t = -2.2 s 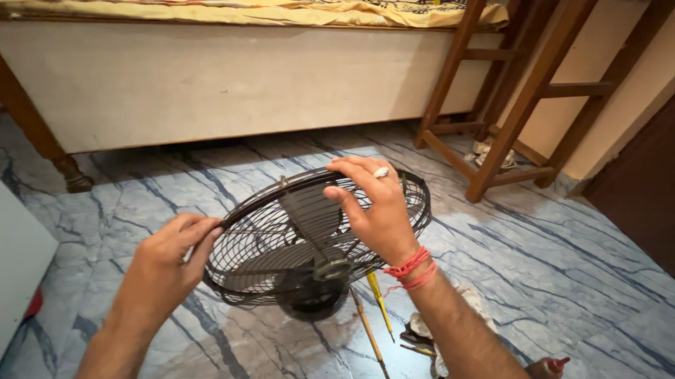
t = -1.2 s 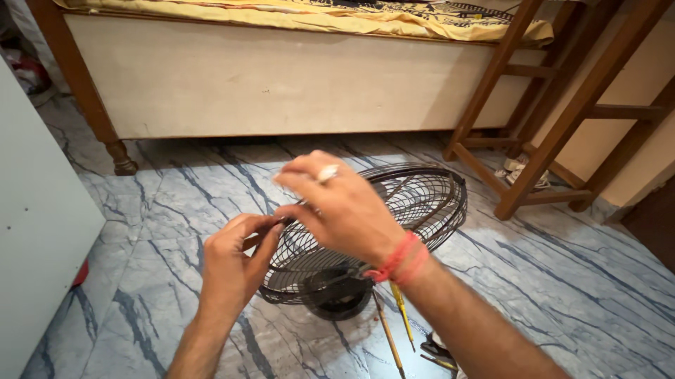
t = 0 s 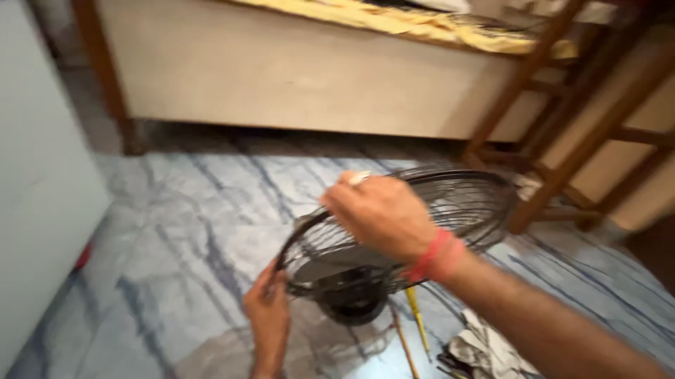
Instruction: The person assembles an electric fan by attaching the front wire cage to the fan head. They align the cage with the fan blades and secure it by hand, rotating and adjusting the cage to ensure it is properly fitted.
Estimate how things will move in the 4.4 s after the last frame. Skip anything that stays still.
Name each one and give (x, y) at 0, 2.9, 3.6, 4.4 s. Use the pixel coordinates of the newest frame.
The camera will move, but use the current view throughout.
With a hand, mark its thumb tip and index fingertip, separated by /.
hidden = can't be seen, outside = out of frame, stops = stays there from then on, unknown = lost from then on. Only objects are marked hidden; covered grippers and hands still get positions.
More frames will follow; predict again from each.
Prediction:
black wire front fan cage: (395, 240) (411, 241) (424, 238) (420, 236)
left hand: (282, 271)/(278, 257) (309, 281)/(309, 268) (321, 279)/(322, 268) (324, 277)/(325, 269)
right hand: (323, 206)/(336, 201) (475, 201)/(484, 202) (383, 303)/(393, 295) (371, 281)/(364, 279)

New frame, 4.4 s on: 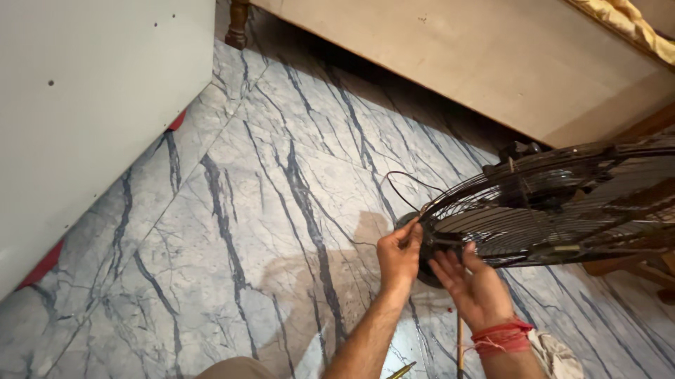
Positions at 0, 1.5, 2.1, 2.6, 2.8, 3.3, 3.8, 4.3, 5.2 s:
left hand: (420, 226)/(419, 220) (439, 202)/(437, 197) (433, 206)/(433, 202) (411, 233)/(420, 245) (417, 238)/(418, 239) (418, 199)/(416, 192) (438, 200)/(438, 191) (431, 196)/(440, 189) (442, 202)/(445, 189)
right hand: (469, 250)/(457, 246) (480, 249)/(477, 251) (480, 250)/(480, 249) (484, 246)/(482, 246) (481, 247)/(479, 248) (477, 248)/(474, 250) (476, 247)/(476, 251) (474, 245)/(472, 247) (475, 240)/(465, 239)

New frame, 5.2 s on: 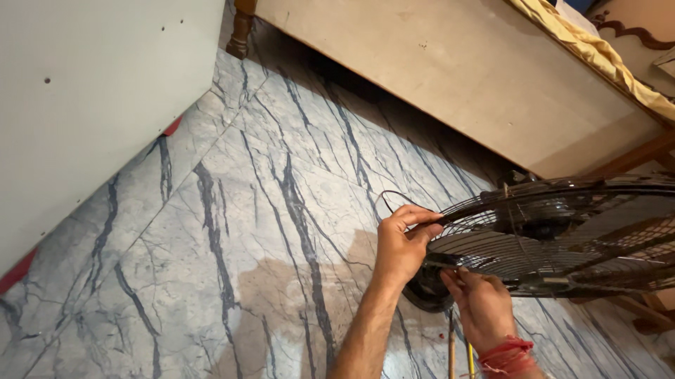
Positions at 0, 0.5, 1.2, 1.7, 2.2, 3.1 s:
black wire front fan cage: (557, 248) (563, 248) (593, 249) (590, 251) (587, 247) (573, 245)
left hand: (439, 228)/(443, 215) (434, 222)/(439, 212) (434, 219)/(441, 208) (440, 220)/(445, 209) (438, 216)/(446, 210) (439, 213)/(448, 209)
right hand: (466, 268)/(456, 266) (465, 268)/(461, 272) (540, 234)/(572, 188) (510, 251)/(543, 191) (513, 256)/(545, 199) (527, 262)/(558, 200)

